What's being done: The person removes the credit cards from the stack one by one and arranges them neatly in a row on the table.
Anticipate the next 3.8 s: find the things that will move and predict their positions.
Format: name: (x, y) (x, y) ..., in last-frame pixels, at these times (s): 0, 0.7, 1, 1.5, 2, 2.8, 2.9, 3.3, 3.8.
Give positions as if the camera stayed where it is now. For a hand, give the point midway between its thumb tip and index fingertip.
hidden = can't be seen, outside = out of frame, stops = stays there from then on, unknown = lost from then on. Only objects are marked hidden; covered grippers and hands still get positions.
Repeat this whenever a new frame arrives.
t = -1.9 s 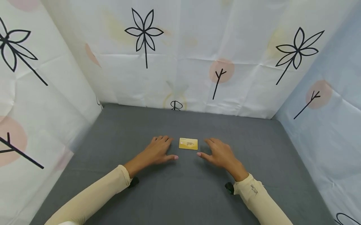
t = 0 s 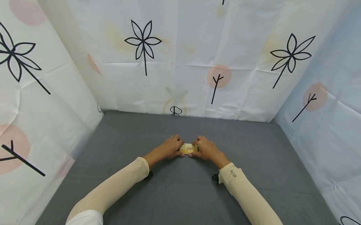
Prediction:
left hand: (184, 150) (184, 149) (184, 149) (184, 149) (183, 148) (182, 151) (182, 151) (181, 153) (178, 156)

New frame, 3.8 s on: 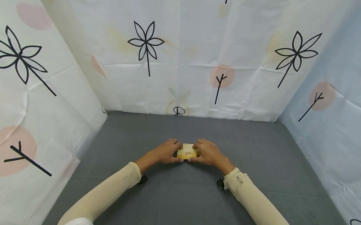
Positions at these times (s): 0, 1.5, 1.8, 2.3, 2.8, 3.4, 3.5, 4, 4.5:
yellow credit card: (187, 153) (184, 159) (183, 160) (180, 160) (179, 160) (177, 161) (177, 161) stops
left hand: (182, 156) (178, 162) (176, 162) (173, 163) (172, 163) (170, 163) (169, 163) stops
right hand: (189, 155) (188, 161) (187, 162) (186, 163) (185, 163) (183, 164) stops

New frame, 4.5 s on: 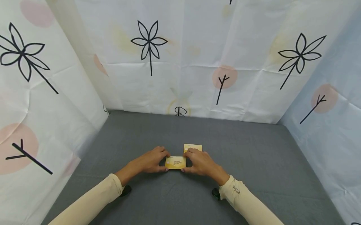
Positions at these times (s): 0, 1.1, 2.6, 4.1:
yellow credit card: (175, 162) (172, 163) (168, 165) (166, 165)
left hand: (168, 165) (164, 166) (161, 166) (158, 167)
right hand: (181, 165) (177, 166) (174, 167) (173, 168)

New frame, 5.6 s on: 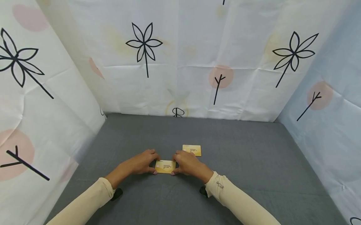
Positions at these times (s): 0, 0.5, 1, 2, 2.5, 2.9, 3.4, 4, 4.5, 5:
left hand: (158, 168) (158, 168) (158, 168) (168, 162) (175, 156) (178, 155) (182, 151) stops
right hand: (171, 170) (171, 170) (171, 170) (185, 160) (191, 157) (194, 155) stops

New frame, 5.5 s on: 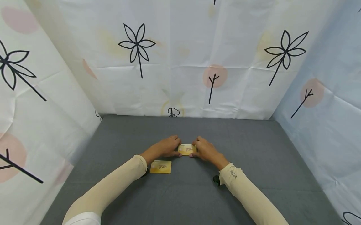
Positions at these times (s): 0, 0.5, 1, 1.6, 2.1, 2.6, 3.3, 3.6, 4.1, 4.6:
left hand: (180, 151) (180, 151) (180, 152) (180, 152) (180, 152) (180, 154) (179, 156) stops

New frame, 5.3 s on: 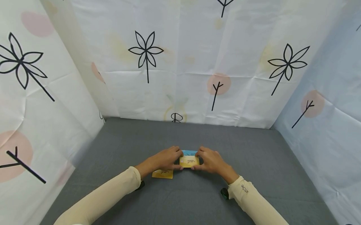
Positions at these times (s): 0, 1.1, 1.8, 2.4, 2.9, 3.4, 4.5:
yellow credit card: (190, 161) (188, 163) (188, 164) (187, 165) (187, 166) (186, 168) (185, 170)
left hand: (182, 164) (181, 165) (180, 167) (179, 168) (179, 169) (178, 170) (177, 172)
right hand: (193, 164) (192, 166) (191, 167) (191, 167) (191, 169) (190, 170) (189, 172)

